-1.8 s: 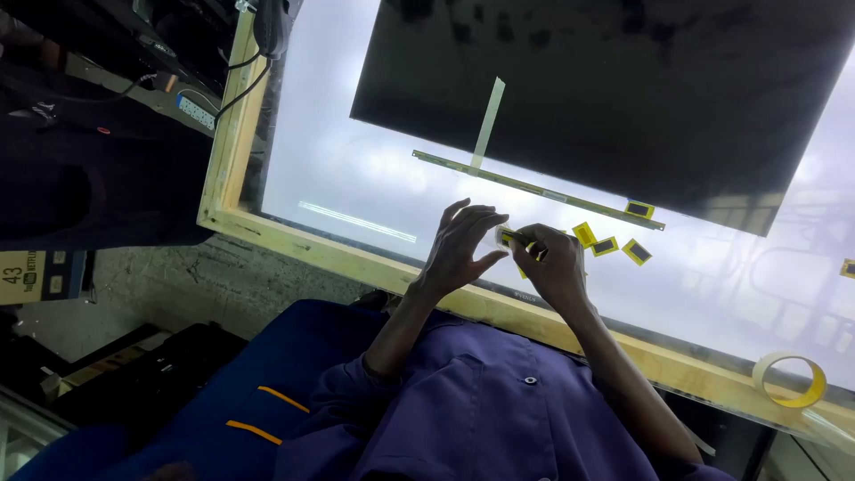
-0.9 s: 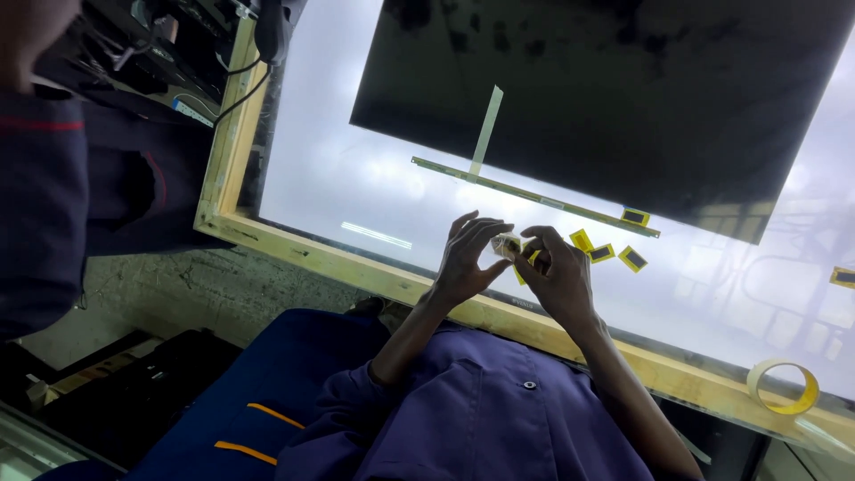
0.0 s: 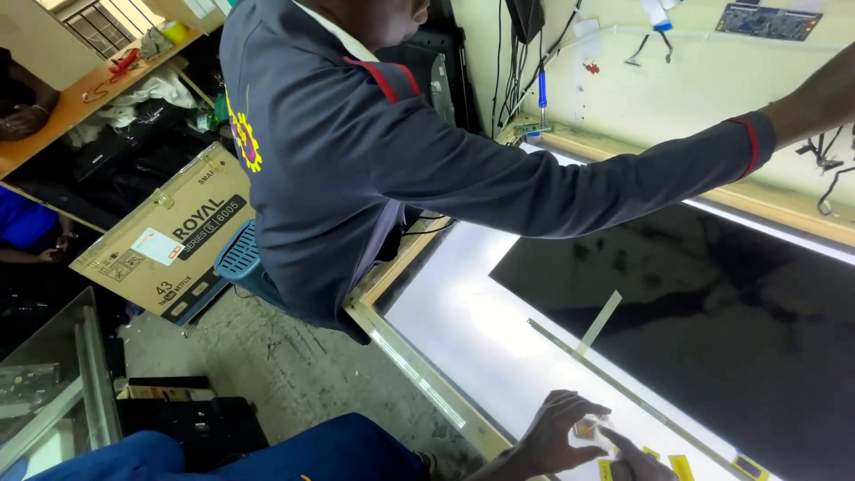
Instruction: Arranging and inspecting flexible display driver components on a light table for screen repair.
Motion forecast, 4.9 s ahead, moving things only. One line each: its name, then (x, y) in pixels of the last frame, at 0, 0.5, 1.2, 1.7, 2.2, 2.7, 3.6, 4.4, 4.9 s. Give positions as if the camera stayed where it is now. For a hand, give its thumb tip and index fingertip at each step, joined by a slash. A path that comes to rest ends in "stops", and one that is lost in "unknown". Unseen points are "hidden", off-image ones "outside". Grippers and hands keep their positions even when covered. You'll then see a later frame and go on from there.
small clear plastic jar: (586, 429) (589, 423) (600, 436) (602, 434) (603, 437) (605, 436) (606, 437) (612, 441) (618, 444)
yellow and black flexible driver chip: (681, 468) (681, 468) (679, 466) (639, 457) (615, 447) (609, 442) hidden hidden hidden
yellow and black flexible driver chip: outside outside outside outside outside outside outside (631, 431) (631, 431)
left hand: (611, 449)/(607, 415) (606, 446)/(605, 406) (608, 454)/(611, 415) (610, 455)/(612, 417) (611, 458)/(619, 423) (614, 455)/(618, 420) (612, 454)/(614, 420) (613, 457)/(619, 425) (620, 460)/(624, 429)

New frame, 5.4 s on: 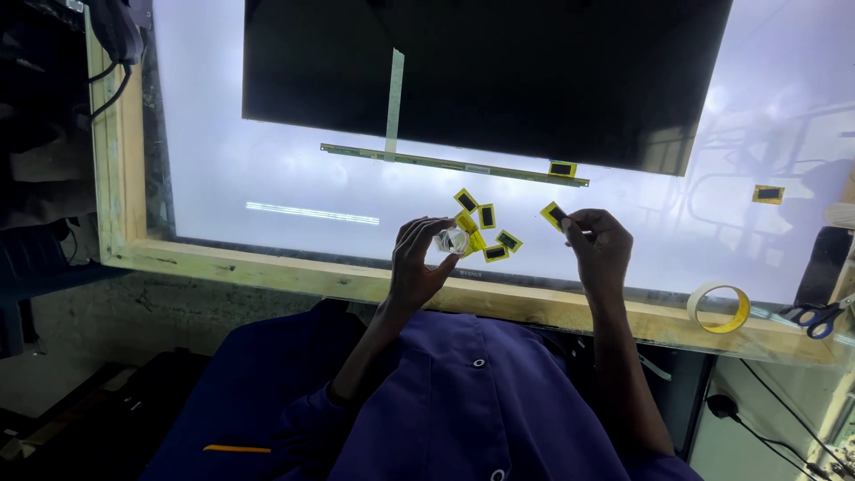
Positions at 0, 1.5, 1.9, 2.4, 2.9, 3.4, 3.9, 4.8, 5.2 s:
small clear plastic jar: (452, 240) (453, 243) (455, 244) (463, 235) (469, 230) (470, 230) (461, 232) (459, 233) (461, 252)
yellow and black flexible driver chip: (556, 216) (558, 275) (552, 221) (550, 205) (555, 208) (557, 208) (566, 202) stops
yellow and dark green flexible driver chip: (509, 240) (509, 240) (509, 240) (509, 240) (509, 240) (509, 240) (509, 243) (531, 233) (501, 258)
left hand: (460, 251)/(453, 222) (463, 254)/(453, 225) (464, 254)/(455, 226) (467, 247)/(466, 218) (476, 240)/(474, 211) (476, 241)/(473, 212) (467, 242)/(463, 213) (465, 247)/(461, 213) (491, 256)/(484, 230)
right hand: (562, 224)/(569, 218) (572, 271)/(588, 269) (565, 224)/(571, 218) (569, 219)/(566, 213) (568, 220)/(563, 214) (558, 223)/(554, 217) (520, 237)/(526, 235) (538, 231)/(537, 229) (511, 253)/(505, 265)

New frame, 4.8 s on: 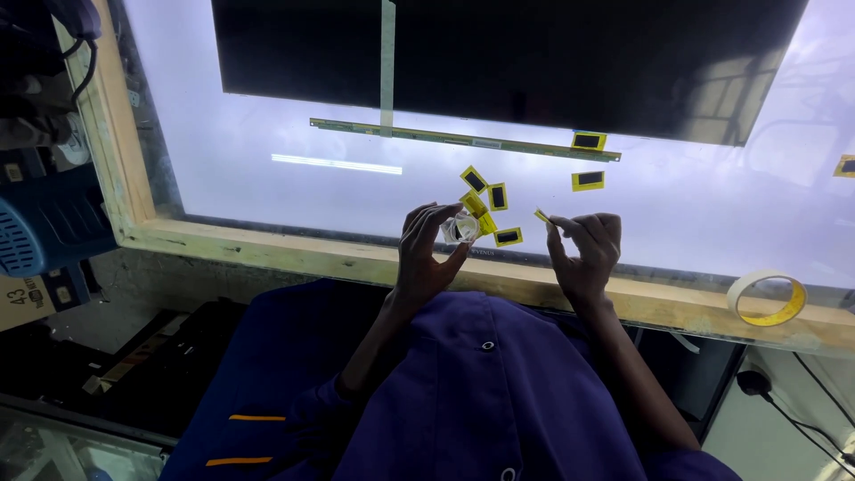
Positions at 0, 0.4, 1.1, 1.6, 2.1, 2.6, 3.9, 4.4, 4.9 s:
small clear plastic jar: (460, 228) (455, 262) (452, 278) (425, 266) (426, 251) (432, 249) (449, 244) (457, 235) (462, 232)
yellow and dark green flexible driver chip: (545, 218) (506, 256) (500, 275) (652, 221) (780, 180) stops
yellow and black flexible driver chip: (508, 237) (508, 237) (508, 237) (508, 237) (507, 236) (520, 248) (542, 226) (569, 212) (592, 204)
left hand: (466, 242)/(460, 208) (488, 268)/(482, 236) (491, 275)/(490, 275) (450, 267)/(451, 254) (431, 271)/(436, 217) (440, 260)/(437, 216) (455, 256)/(456, 215) (463, 249)/(465, 208) (468, 245)/(471, 205)
right hand: (550, 222)/(549, 220) (513, 262)/(506, 273) (502, 286)/(497, 292) (651, 248)/(657, 237) (506, 247)/(513, 231) (525, 253)/(529, 245) (549, 254)/(545, 246) (579, 238)/(572, 229) (612, 225)/(601, 217)

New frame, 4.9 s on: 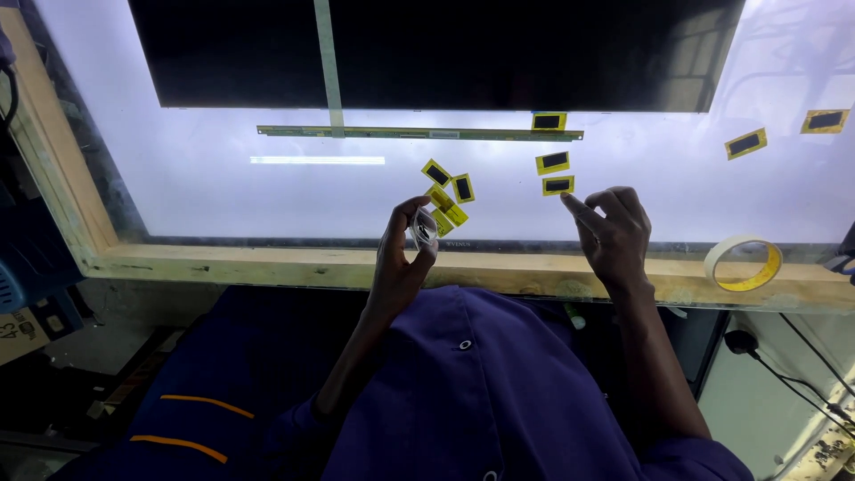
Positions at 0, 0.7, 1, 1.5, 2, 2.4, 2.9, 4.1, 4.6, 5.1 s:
right hand: (580, 206)/(567, 198) (581, 206)/(568, 201) (582, 204)/(568, 200) (582, 203)/(571, 200) (579, 198)/(567, 190) (578, 197)/(565, 189) (580, 196)/(565, 189) (569, 180)/(559, 166) (555, 188)/(554, 170) (576, 204)/(569, 191)

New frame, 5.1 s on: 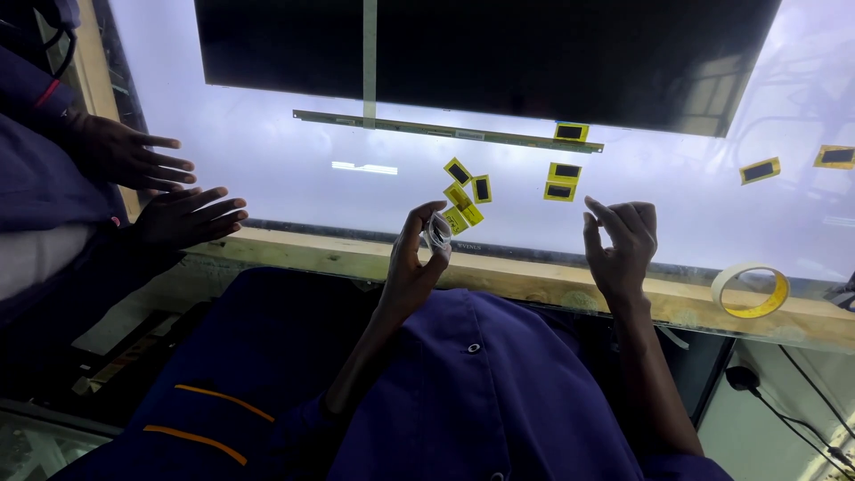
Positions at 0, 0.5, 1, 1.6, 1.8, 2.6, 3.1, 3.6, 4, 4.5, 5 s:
small clear plastic jar: (437, 234) (436, 234) (432, 233) (402, 229) (404, 230) (418, 230) (416, 232) (414, 236) (412, 237) (386, 234) (395, 229)
yellow and black flexible driver chip: (481, 188) (481, 188) (481, 188) (481, 193) (482, 192) (421, 227) (416, 232) hidden hidden hidden hidden
left hand: (445, 248)/(446, 204) (442, 249)/(443, 206) (437, 246)/(436, 204) (413, 245)/(403, 199) (414, 244)/(404, 199) (427, 240)/(416, 203) (428, 242)/(415, 207) (425, 244)/(416, 210) (422, 246)/(414, 207) (396, 244)/(373, 194) (409, 246)/(394, 196)
right hand: (591, 213)/(586, 199) (584, 207)/(578, 195) (573, 207)/(568, 199) (484, 203)/(485, 178) (486, 203)/(485, 177) (424, 232)/(430, 229) (425, 237)/(431, 237) (419, 246)/(420, 245) (413, 249)/(412, 249) (454, 188)/(462, 174) (457, 186)/(454, 182)

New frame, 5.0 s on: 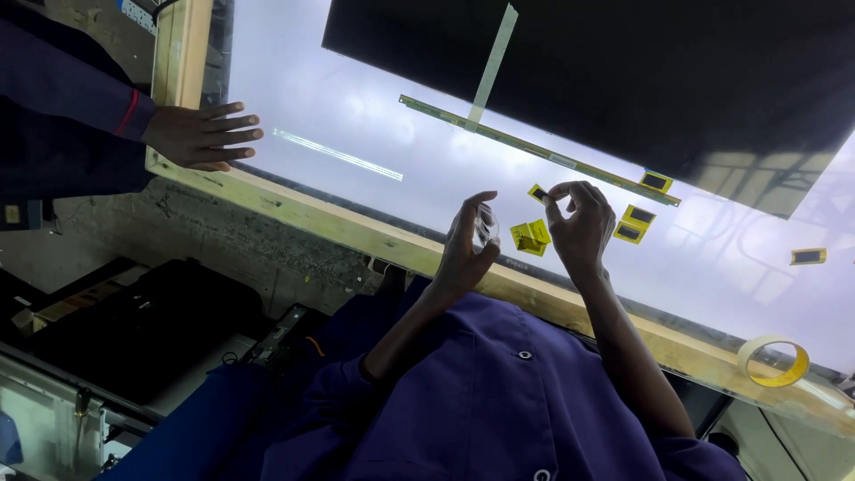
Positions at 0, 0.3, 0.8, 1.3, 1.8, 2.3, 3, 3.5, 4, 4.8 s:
small clear plastic jar: (485, 227) (494, 225) (500, 229) (501, 232) (498, 235) (485, 230) (488, 236) (497, 244) (501, 248) (487, 233)
yellow and black flexible driver chip: (540, 195) (518, 225) (507, 229) (505, 232) hidden hidden hidden hidden hidden hidden
yellow flexible driver chip: (533, 244) hidden hidden hidden hidden (537, 240) (530, 244) (506, 242) (506, 244) hidden
left hand: (493, 246)/(494, 196) (500, 244)/(506, 194) (502, 245)/(512, 198) (505, 247)/(517, 198) (500, 245)/(511, 198) (490, 236)/(492, 190) (492, 244)/(498, 199) (503, 256)/(516, 211) (504, 255)/(520, 211) (495, 240)/(492, 197)
right hand: (550, 202)/(550, 197) (528, 228)/(529, 225) (511, 230)/(514, 228) (512, 231)/(519, 233) (510, 229)/(514, 226) (530, 246)/(534, 230) (528, 249)/(532, 245) (501, 244)/(509, 239) (516, 246)/(517, 242) (543, 252)/(552, 242)

